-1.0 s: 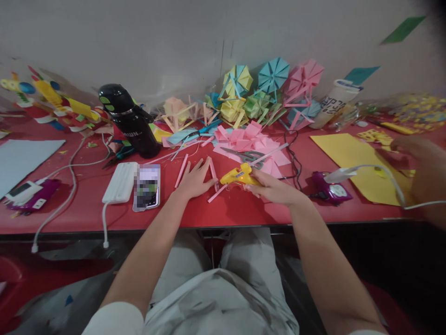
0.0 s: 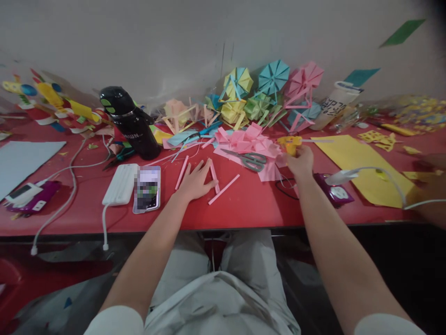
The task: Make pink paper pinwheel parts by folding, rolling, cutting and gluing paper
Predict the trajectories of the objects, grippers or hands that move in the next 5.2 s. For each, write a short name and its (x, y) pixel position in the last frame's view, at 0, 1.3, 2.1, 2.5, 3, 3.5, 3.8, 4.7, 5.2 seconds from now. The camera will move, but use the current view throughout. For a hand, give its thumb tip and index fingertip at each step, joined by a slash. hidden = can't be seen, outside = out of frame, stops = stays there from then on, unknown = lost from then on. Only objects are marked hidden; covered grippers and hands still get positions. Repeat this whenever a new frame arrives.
right hand: (279, 151)/(280, 142) (217, 170)/(217, 172) (214, 171)/(218, 172) (216, 171)/(218, 171) stops

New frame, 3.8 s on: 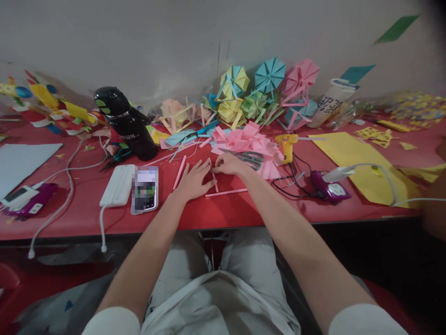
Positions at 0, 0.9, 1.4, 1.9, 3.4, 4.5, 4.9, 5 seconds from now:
pink paper tube: (179, 172) (179, 172) (179, 172) (179, 172) (179, 172) (187, 162) (194, 165) (196, 166)
right hand: (213, 172)/(216, 171) (214, 172)/(217, 170) (214, 173)/(217, 170) (212, 175)/(217, 170) (217, 162)/(220, 165) (222, 155)/(224, 158) (220, 155)/(222, 158) (219, 155)/(221, 158)

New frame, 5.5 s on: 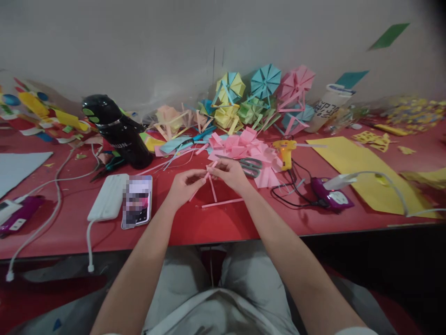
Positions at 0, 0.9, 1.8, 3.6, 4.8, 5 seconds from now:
pink paper tube: (200, 181) (204, 175) (198, 171) (199, 180) stops
left hand: (208, 180)/(208, 173) (205, 180)/(206, 173) (200, 173)/(200, 171) (192, 176)/(198, 171) (193, 155)/(194, 155) (190, 159)/(192, 157)
right hand: (207, 169)/(208, 169) (212, 164)/(215, 171) (222, 155)/(224, 166) (240, 169)/(240, 165) (242, 168)/(244, 163) (244, 165)/(244, 164)

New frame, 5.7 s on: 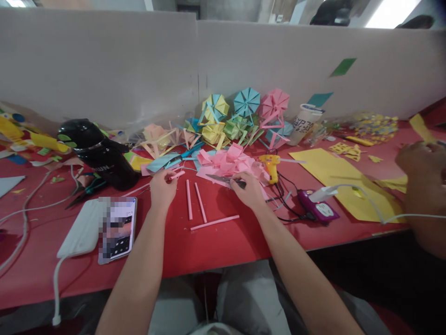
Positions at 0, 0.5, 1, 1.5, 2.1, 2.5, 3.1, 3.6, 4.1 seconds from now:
gray-handled scissors: (231, 181) (230, 177) (230, 174) (231, 175) (230, 178) (237, 178) (237, 169) (240, 166) (237, 177)
left hand: (173, 179)/(176, 175) (170, 176)/(171, 171) (168, 176)/(165, 168) (168, 176)/(163, 167) (180, 175)/(188, 173) (231, 190)/(235, 189) (224, 191)/(220, 179) (223, 178)/(221, 174) (230, 185)/(231, 182)
right hand: (233, 181)/(231, 182) (233, 179)/(231, 182) (233, 179)/(232, 182) (234, 178)/(233, 182) (237, 183)/(234, 181) (257, 194)/(253, 184) (245, 177)/(243, 179) (250, 169)/(248, 173) (256, 180)/(249, 173)

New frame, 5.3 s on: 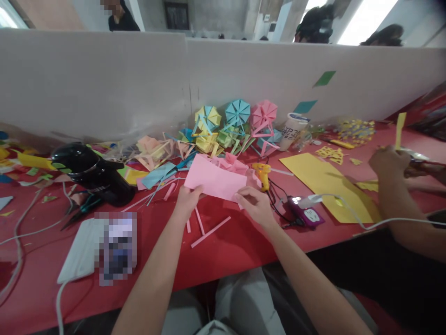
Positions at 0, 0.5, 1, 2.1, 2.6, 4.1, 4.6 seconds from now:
pink paper sheet: (215, 180) (192, 181) (190, 186) (186, 192) (186, 187) (200, 198) (200, 198)
left hand: (207, 185)/(203, 180) (182, 183)/(179, 178) (187, 189)/(182, 182) (194, 196)/(184, 184) (188, 190)/(181, 183) (197, 200)/(192, 187) (196, 198)/(193, 191)
right hand: (237, 196)/(239, 199) (223, 193)/(226, 175) (209, 192)/(210, 189) (206, 199)/(198, 190) (207, 194)/(206, 189) (211, 192)/(211, 184) (212, 191)/(212, 188)

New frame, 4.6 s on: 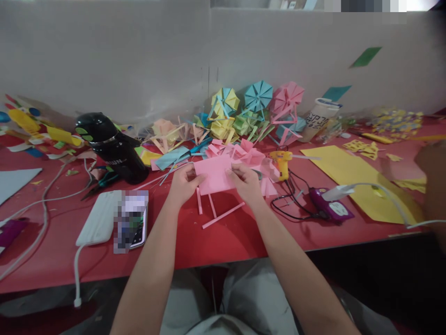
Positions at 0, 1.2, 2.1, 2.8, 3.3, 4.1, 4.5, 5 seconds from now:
pink paper sheet: (215, 174) (210, 160) (212, 166) (194, 161) (187, 161) (202, 164) (212, 156) (254, 135)
left hand: (209, 177)/(206, 170) (204, 171)/(198, 166) (188, 165)/(183, 161) (188, 164)/(181, 159) (180, 164)/(173, 159) (198, 168)/(189, 161) (204, 168)/(199, 167) (200, 168)/(199, 176)
right hand: (226, 171)/(226, 170) (230, 172)/(231, 161) (236, 171)/(235, 169) (253, 169)/(245, 165) unknown

